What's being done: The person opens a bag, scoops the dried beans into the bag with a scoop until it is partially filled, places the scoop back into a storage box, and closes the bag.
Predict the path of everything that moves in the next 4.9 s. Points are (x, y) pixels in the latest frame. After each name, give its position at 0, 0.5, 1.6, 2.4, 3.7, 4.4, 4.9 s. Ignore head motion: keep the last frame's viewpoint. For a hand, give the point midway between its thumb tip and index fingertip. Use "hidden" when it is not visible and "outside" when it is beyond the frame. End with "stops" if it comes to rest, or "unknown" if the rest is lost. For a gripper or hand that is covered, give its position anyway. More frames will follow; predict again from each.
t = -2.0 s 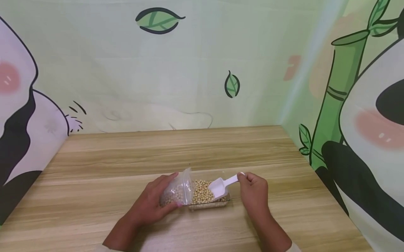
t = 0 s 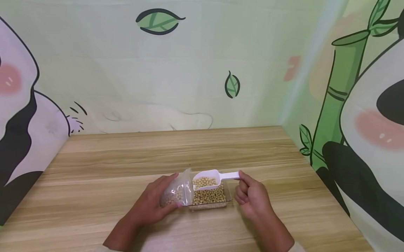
white plastic scoop: (214, 178) (204, 180) (224, 174) (223, 185) (218, 187) (216, 180) (205, 180)
right hand: (233, 171) (227, 178) (243, 170) (229, 174) (234, 175) (236, 170) (232, 178)

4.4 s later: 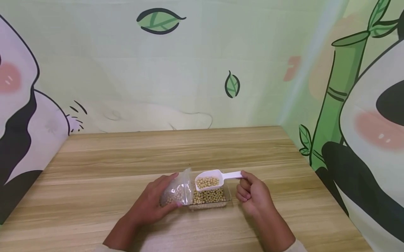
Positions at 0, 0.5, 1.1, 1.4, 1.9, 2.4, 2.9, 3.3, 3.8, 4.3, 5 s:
white plastic scoop: (216, 179) (205, 179) (196, 186) (206, 180) (222, 175) (225, 182) (221, 186) (216, 188) (216, 187) (217, 183) (209, 178)
right hand: (236, 170) (232, 178) (221, 184) (228, 178) (242, 172) (229, 174) (232, 173) (228, 176) (231, 176) (236, 173) (228, 173)

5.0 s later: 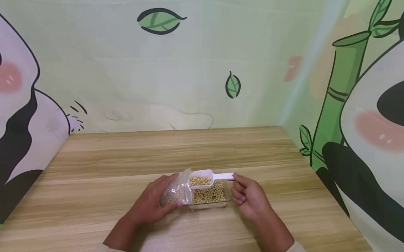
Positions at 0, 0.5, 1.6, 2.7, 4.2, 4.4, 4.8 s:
white plastic scoop: (209, 178) (195, 186) (222, 177) (219, 186) (215, 187) (217, 186) (219, 179)
right hand: (229, 173) (221, 185) (239, 171) (230, 174) (232, 175) (234, 175) (238, 171)

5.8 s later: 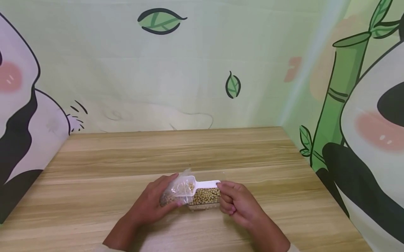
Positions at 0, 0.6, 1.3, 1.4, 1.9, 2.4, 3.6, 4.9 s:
white plastic scoop: (194, 185) (197, 185) (221, 175) (224, 177) (224, 184) (218, 186) (211, 187) (212, 179)
right hand: (220, 185) (224, 184) (238, 173) (235, 171) (228, 173) (229, 174) (226, 177) (232, 171)

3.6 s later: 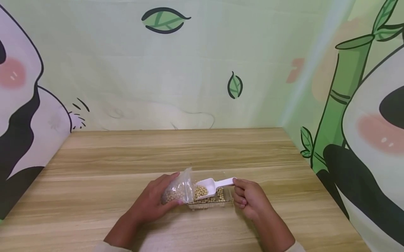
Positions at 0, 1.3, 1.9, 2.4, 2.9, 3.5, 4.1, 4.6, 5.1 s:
white plastic scoop: (212, 187) (214, 179) (202, 181) (194, 185) (203, 180) (220, 175) (226, 181) (222, 186) (214, 188)
right hand: (227, 177) (233, 171) (226, 180) (219, 185) (224, 180) (236, 173) (229, 175) (232, 174) (226, 178)

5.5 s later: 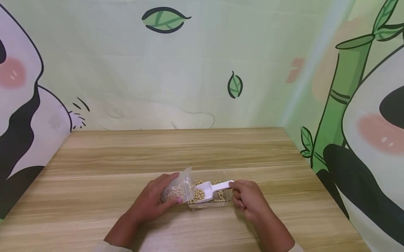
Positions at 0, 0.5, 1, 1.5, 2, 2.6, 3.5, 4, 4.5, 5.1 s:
clear plastic zip bag: (179, 188) (179, 188) (178, 188) (178, 187) (177, 188) (174, 188) (176, 188) (176, 187) (173, 183) (167, 182)
white plastic scoop: (210, 190) (211, 188) (214, 187) (217, 182) (205, 179) (193, 186) (208, 178) (220, 177) (217, 184) (218, 184)
left hand: (179, 182) (179, 181) (180, 181) (180, 181) (180, 182) (180, 182) (179, 181) (178, 179) (173, 176) (166, 172)
right hand: (223, 181) (226, 178) (231, 176) (236, 173) (229, 177) (217, 186) (235, 177) (235, 171) (229, 176) (233, 171)

